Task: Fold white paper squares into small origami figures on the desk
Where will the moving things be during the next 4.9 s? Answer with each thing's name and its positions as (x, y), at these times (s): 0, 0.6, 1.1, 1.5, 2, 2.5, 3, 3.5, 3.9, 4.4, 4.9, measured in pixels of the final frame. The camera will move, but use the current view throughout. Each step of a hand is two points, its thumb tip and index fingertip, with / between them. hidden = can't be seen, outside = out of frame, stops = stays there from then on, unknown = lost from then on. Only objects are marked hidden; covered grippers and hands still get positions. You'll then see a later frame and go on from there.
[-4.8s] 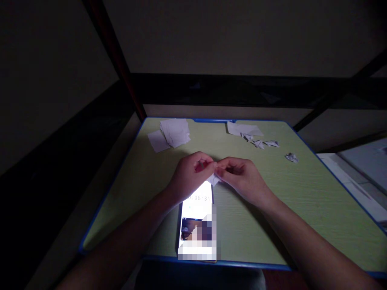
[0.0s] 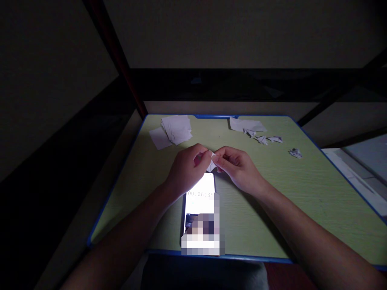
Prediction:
small folded white paper: (212, 162) (214, 162) (214, 158) (217, 157) (216, 160) (217, 164) (218, 166) (220, 165) (219, 162) stops
left hand: (209, 155)/(207, 161) (211, 156)/(210, 164) (209, 157)/(208, 164) (210, 159)/(209, 157) (209, 159)/(208, 158) (210, 161)/(209, 164) (210, 162)/(212, 166) (214, 163)/(216, 162) (217, 164)/(218, 162) (216, 158)/(217, 161) (219, 162)/(218, 164)
right hand: (210, 159)/(214, 164) (212, 161)/(218, 168) (218, 154)/(217, 162) (220, 153)/(220, 156) (218, 155)/(218, 156) (217, 159)/(218, 162) (218, 161)/(219, 165) (221, 158)/(220, 161) (220, 158)/(220, 159) stops

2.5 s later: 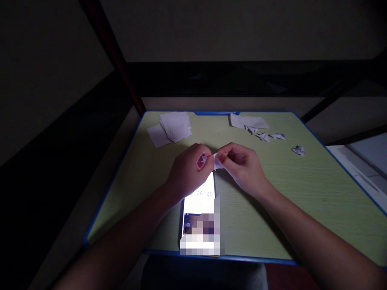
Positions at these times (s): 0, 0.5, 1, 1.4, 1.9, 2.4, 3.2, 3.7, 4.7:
left hand: (209, 158)/(208, 161) (209, 159)/(211, 163) (213, 160)/(215, 160) (216, 162)/(217, 159) (215, 155)/(216, 159) (218, 160)/(217, 162) (218, 162)/(217, 163) (218, 161)/(218, 163) (216, 157)/(219, 167)
right hand: (216, 156)/(217, 159) (217, 158)/(218, 162) (220, 156)/(219, 159) (219, 155)/(219, 156) (220, 154)/(220, 155) (218, 154)/(218, 155) (219, 154)/(218, 156) (216, 156)/(220, 158) (221, 149)/(219, 156)

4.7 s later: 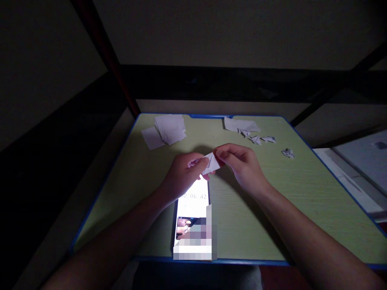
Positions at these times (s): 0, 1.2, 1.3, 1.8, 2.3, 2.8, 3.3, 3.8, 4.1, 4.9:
right hand: (215, 153)/(213, 159) (212, 157)/(212, 161) (213, 156)/(212, 160) (211, 154)/(211, 158) (215, 151)/(216, 158) (212, 156)/(216, 160) (210, 157)/(216, 163) (209, 160)/(212, 163) stops

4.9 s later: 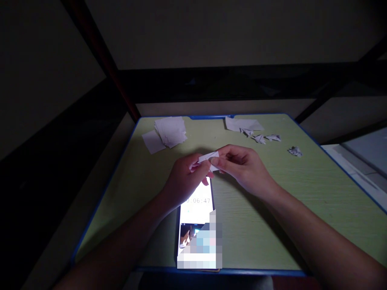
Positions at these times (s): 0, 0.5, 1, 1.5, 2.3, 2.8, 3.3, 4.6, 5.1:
small folded white paper: (209, 160) (213, 164) (214, 167) (215, 162) (213, 163) (213, 163) (215, 166) stops
left hand: (210, 165)/(214, 169) (215, 167)/(217, 173) (215, 170)/(216, 178) (211, 162)/(212, 173) (212, 169)/(209, 159) (210, 169)/(212, 162) (208, 167)/(212, 166) (206, 161)/(206, 163) (207, 161)/(205, 166)
right hand: (210, 165)/(213, 163) (210, 164)/(218, 166) (216, 156)/(218, 165) (215, 155)/(219, 160) (212, 157)/(218, 166) (214, 157)/(216, 166) (213, 158)/(213, 166) (208, 167)/(211, 167) (210, 164)/(214, 169)

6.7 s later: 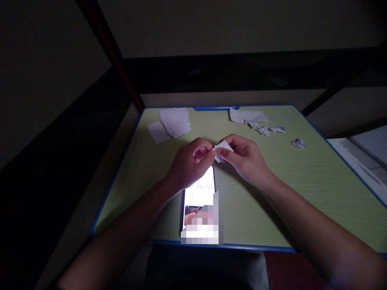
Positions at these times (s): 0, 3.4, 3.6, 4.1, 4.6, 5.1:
left hand: (213, 154)/(212, 155) (130, 112)/(144, 128) (218, 134)/(216, 144) (215, 150)/(212, 155) stops
right hand: (216, 150)/(220, 153) (221, 145)/(228, 151) (222, 145)/(229, 152) (215, 151)/(223, 154) (218, 147)/(221, 153) (222, 144)/(222, 148)

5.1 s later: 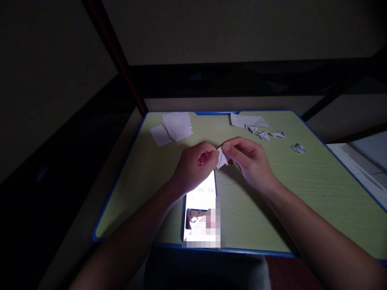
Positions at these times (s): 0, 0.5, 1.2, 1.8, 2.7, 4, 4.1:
small folded white paper: (222, 158) (218, 151) (215, 152) (217, 151) (218, 155) (215, 153) (215, 152)
left hand: (217, 154)/(215, 162) (213, 148)/(213, 155) (213, 150)/(214, 157) (212, 151)/(216, 159) (215, 154)/(218, 162) (214, 150)/(215, 154) (214, 149)/(215, 154)
right hand: (223, 149)/(223, 153) (221, 154)/(228, 146) (221, 153)/(218, 153) (219, 156)/(219, 153) (222, 156)/(222, 157) (222, 150)/(216, 147) (221, 152)/(217, 149)

